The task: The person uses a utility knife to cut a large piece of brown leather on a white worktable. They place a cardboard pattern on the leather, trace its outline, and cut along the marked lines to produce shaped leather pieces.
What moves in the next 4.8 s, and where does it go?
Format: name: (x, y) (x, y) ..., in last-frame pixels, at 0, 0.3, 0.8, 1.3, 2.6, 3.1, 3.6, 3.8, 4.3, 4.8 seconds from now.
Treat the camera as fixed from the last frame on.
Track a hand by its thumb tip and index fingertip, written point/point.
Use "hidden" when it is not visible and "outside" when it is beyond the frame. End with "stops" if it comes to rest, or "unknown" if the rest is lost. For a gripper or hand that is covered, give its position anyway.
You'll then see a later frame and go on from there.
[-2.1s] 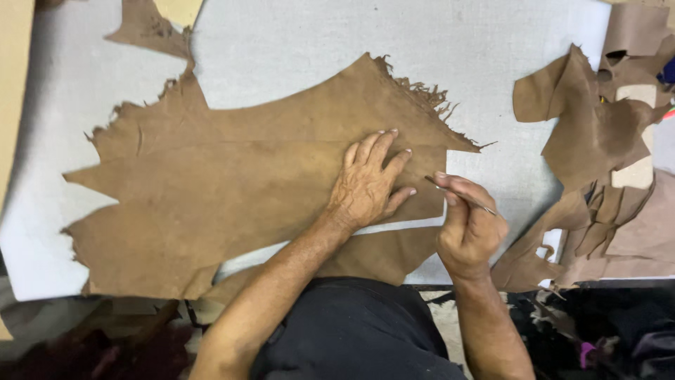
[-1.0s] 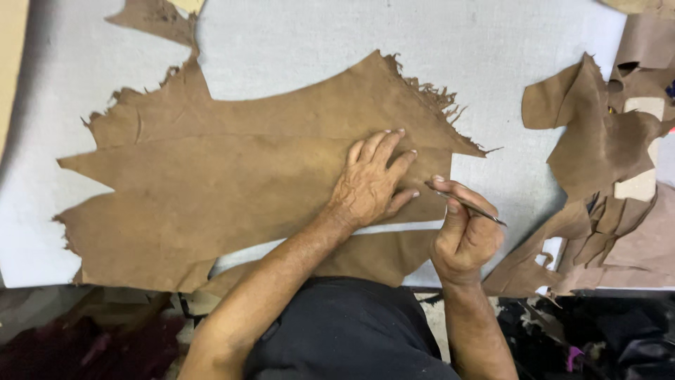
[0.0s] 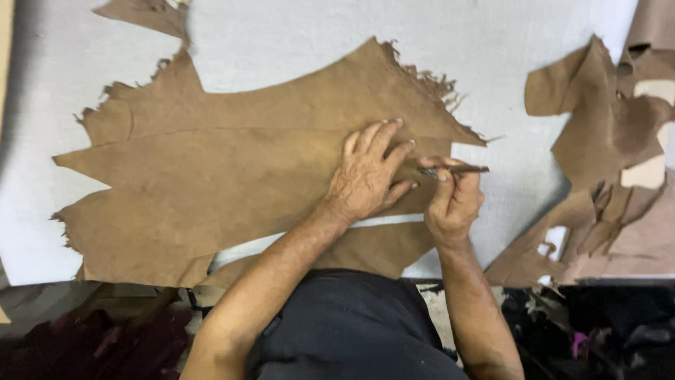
slim metal utility knife: (455, 169) (473, 200) (449, 177) (475, 173) (429, 158) (472, 179) (463, 180) (432, 162) stops
left hand: (411, 189)/(412, 145) (412, 188)/(411, 144) (411, 189)/(411, 145) (413, 188)/(409, 146) (411, 187)/(408, 145) (412, 190)/(408, 146) (404, 175)/(408, 144) (395, 170)/(409, 143) (401, 169)/(404, 149) (404, 168)/(409, 143)
right hand: (443, 169)/(444, 160) (449, 183)/(449, 174) (442, 173)/(444, 165) (458, 185)/(450, 179) (426, 170)/(426, 167) (457, 186)/(454, 186) (443, 185)/(438, 183) (422, 175)/(417, 176) (429, 169)/(428, 167) (429, 169)/(427, 165)

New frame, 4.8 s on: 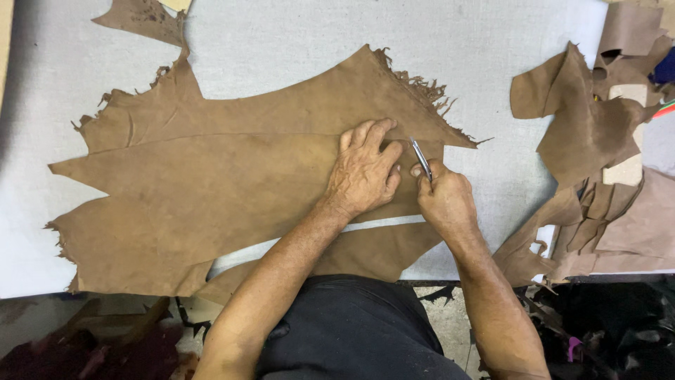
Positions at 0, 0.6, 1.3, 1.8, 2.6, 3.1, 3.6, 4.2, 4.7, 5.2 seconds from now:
slim metal utility knife: (422, 160) (444, 167) (461, 180) (458, 169) (438, 153) (436, 145) (434, 148) (471, 193) (443, 186) (438, 188)
left hand: (396, 171)/(400, 147) (394, 171)/(402, 145) (406, 177)/(396, 147) (396, 166)/(376, 121) (250, 198)/(215, 150) (232, 204)/(194, 162) (231, 205)/(193, 164) (224, 209)/(186, 167) (224, 213)/(185, 173) (224, 217)/(186, 176)
right hand: (421, 172)/(419, 168) (445, 182)/(442, 179) (442, 188)/(439, 189) (437, 176)/(435, 179) (420, 165)/(416, 167) (424, 159)/(432, 163) (424, 162)/(429, 166) (463, 195)/(463, 184) (435, 182)/(437, 174) (440, 188)/(442, 180)

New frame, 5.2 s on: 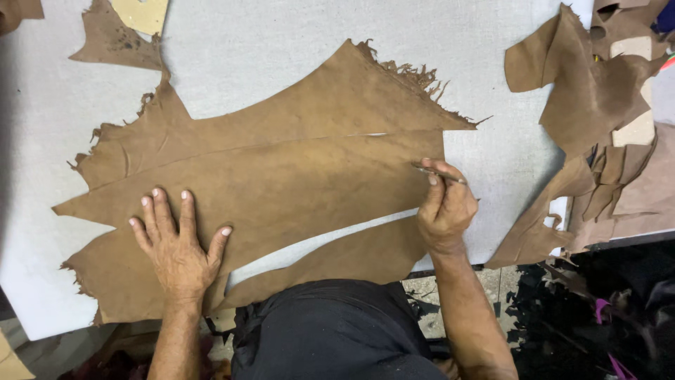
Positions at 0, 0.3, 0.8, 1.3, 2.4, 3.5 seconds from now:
slim metal utility knife: (440, 173) (442, 178) (451, 163) (467, 180) (425, 147) (437, 132)
left hand: (231, 229)/(188, 193) (230, 229)/(186, 193) (229, 226)/(186, 191) (230, 229)/(185, 196) (232, 224)/(187, 188) (191, 190)/(170, 181)
right hand: (442, 172)/(442, 164) (444, 171)/(444, 162) (444, 169)/(447, 160) (448, 168)/(451, 161) (417, 161)/(438, 161) (428, 149)/(444, 142)

